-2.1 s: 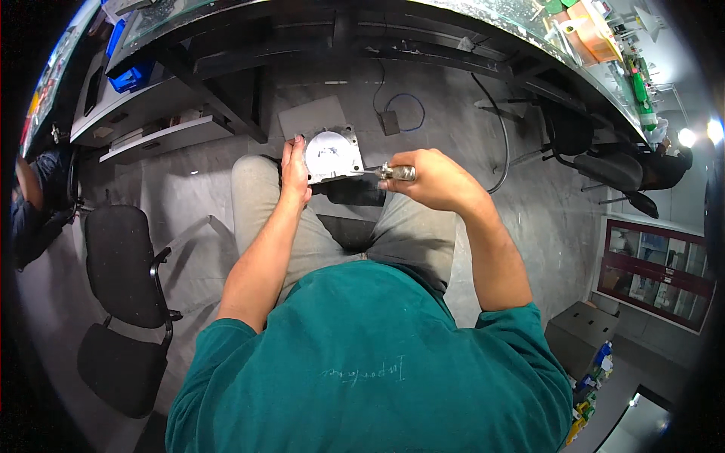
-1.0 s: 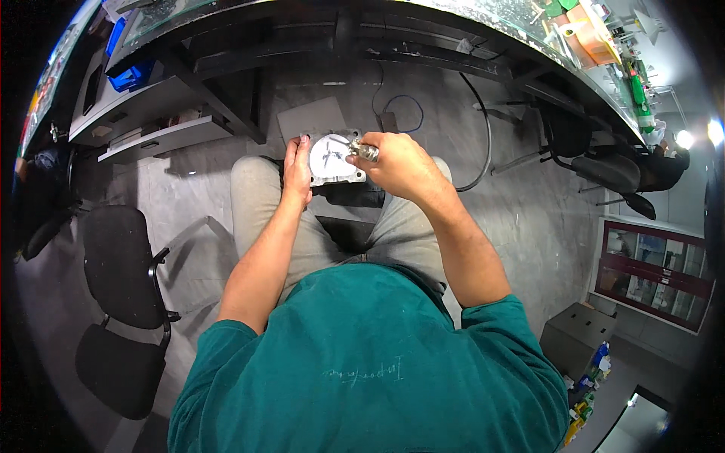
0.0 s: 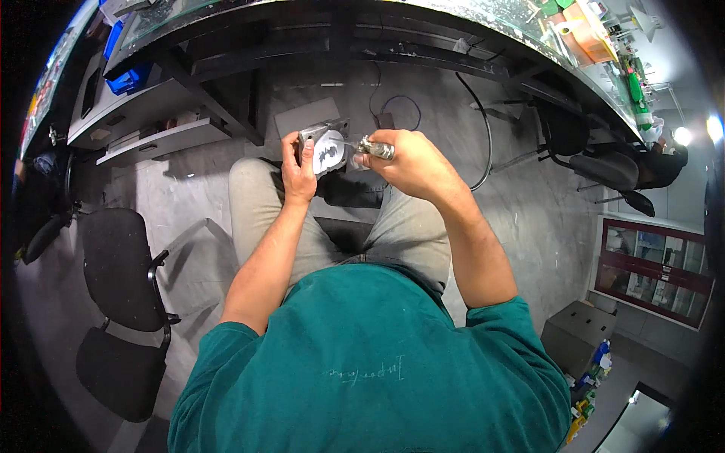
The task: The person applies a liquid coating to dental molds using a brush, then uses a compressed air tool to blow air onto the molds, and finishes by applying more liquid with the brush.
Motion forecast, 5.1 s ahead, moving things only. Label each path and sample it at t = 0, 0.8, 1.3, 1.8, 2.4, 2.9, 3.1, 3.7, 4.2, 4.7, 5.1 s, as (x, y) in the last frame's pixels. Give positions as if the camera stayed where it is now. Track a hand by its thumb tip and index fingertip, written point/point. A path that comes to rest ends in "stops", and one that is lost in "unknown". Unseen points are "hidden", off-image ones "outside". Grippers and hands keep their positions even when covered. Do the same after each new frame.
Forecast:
metal compressed air gun: (375, 148) (375, 158) (394, 154) (399, 189) (399, 199) (395, 191) (409, 188) (424, 188) (426, 183) (453, 163) (456, 163)
left hand: (309, 142)/(304, 134) (290, 139)/(292, 133) (289, 140)/(299, 138) (285, 142)/(288, 136) (271, 143)/(281, 136) (272, 146)/(280, 140) (274, 145)/(283, 137) (275, 143)/(290, 126) (272, 141)/(289, 124) (279, 160)/(286, 136) (284, 162)/(291, 138)
right hand: (360, 166)/(372, 160) (362, 164)/(373, 150) (379, 179)/(385, 161) (389, 206)/(390, 184) (388, 216)/(392, 195) (386, 211)/(391, 184) (395, 205)/(402, 181) (410, 199)/(418, 182) (409, 196)/(419, 179) (428, 190)/(435, 168) (430, 190)/(436, 167)

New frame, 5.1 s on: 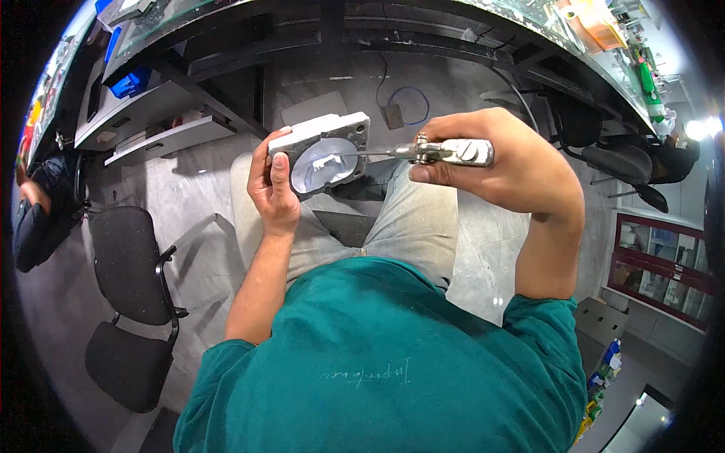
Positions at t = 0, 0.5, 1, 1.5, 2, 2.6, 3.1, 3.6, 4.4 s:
left hand: (276, 157)/(284, 133) (282, 158)/(290, 134) (288, 153)/(292, 130) (284, 148)/(292, 128) (282, 150)/(290, 130) (284, 152)/(290, 131) (265, 145)/(284, 125) (259, 139)/(279, 122) (273, 139)/(283, 135)

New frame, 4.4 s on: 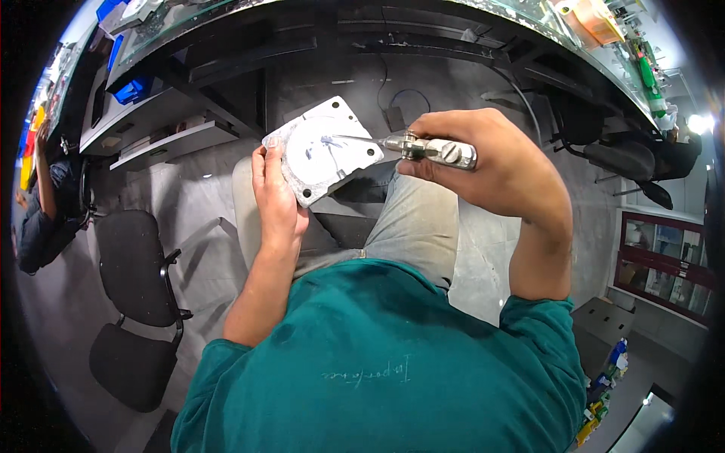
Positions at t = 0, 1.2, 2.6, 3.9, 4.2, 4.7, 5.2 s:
metal flask half with white plaster cast: (323, 151) (318, 148) (313, 148) (308, 146) (309, 148) (319, 148) (320, 149)
metal compressed air gun: (433, 149) (417, 166) (433, 168) (451, 151) (458, 161) (447, 162) (434, 181)
left hand: (271, 142)/(282, 138) (268, 142)/(275, 135) (279, 153)/(271, 135) (271, 158)/(266, 135) (250, 147)/(262, 135) (260, 144)/(275, 135) (262, 146)/(272, 140)
right hand: (407, 171)/(415, 148) (392, 193)/(396, 161) (403, 196)/(406, 166) (423, 178)/(428, 143) (431, 187)/(436, 157) (416, 188)/(420, 160) (411, 213)/(412, 179)

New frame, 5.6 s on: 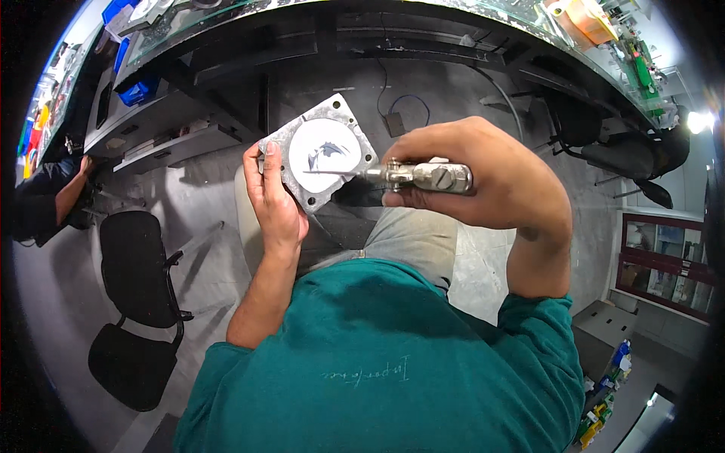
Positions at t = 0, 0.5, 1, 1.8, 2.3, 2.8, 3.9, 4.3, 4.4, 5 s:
metal flask half with white plaster cast: (322, 152) (322, 142) (333, 52) (333, 83) outside outside outside stops
metal compressed air gun: (424, 177) (462, 166) (529, 161) (495, 185) (532, 152) (540, 114) hidden hidden hidden hidden
left hand: (268, 148)/(274, 143) (264, 138)/(271, 132) (248, 56)/(273, 48) (238, 67)/(255, 68) outside outside outside (209, 14)/outside (203, 35)/outside outside
right hand: (401, 204)/(396, 169) (443, 189)/(446, 162) (511, 172)/(499, 144) (472, 201)/(472, 172) (547, 145)/(540, 136) (558, 105)/(552, 101) outside outside outside outside

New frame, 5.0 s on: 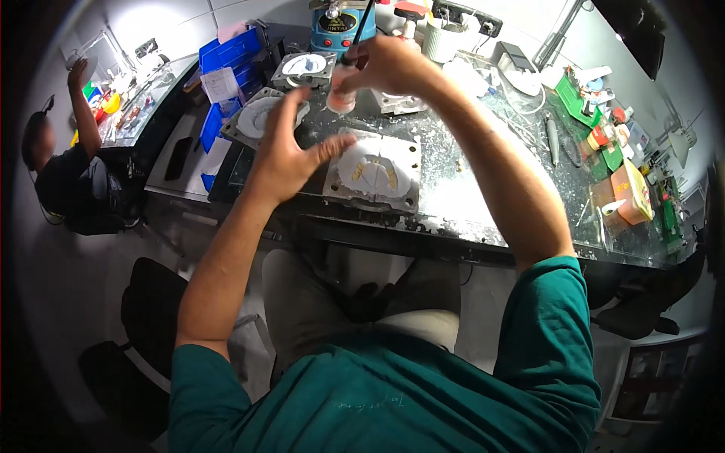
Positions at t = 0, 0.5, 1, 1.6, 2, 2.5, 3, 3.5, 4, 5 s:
small bottle of pink liquid: (343, 88) (325, 127) (298, 145) (316, 138) stops
black-handled brush: (353, 51) (407, 71) (410, 126) (398, 143) (459, 133) (453, 188) (451, 157) (458, 160) (456, 157) (447, 148)
left hand: (352, 153)/(306, 91) (350, 135)/(333, 109) (321, 140)/(309, 132) (325, 139)/(316, 126) (317, 186)/(307, 168) (319, 169)/(319, 183) (321, 163)/(322, 180) (323, 166)/(321, 188) stops
right hand: (336, 98)/(344, 61) (409, 44)/(397, 67) (395, 109)/(398, 120) (378, 128)/(381, 136) (464, 112)/(451, 117) (464, 161)/(451, 162) (455, 141)/(445, 145) (458, 136)/(444, 137) stops

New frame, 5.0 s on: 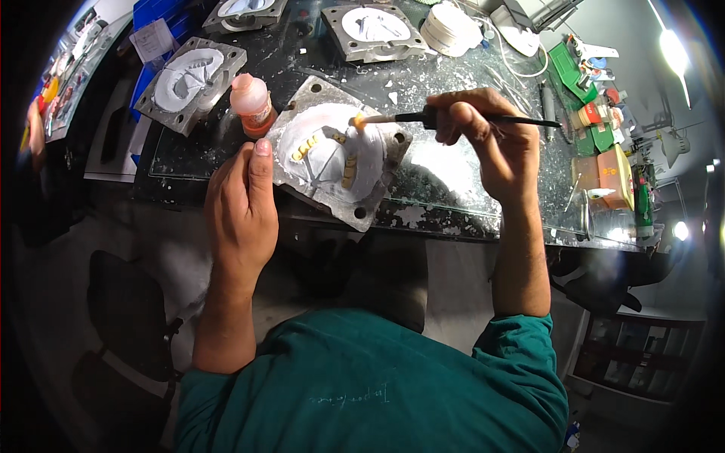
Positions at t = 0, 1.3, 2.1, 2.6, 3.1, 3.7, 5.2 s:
black-handled brush: (437, 117) (407, 101) (383, 108) (394, 104) (393, 164) (436, 167) (430, 144)
left hand: (261, 145)/(263, 169) (293, 175)/(265, 198) (334, 216)/(264, 197) stops
right hand: (464, 106)/(441, 106) (413, 96)/(403, 93) (389, 104)/(375, 104) (411, 99)/(391, 96) (412, 137)/(392, 140) (427, 157)/(428, 152) (445, 143)/(430, 141)

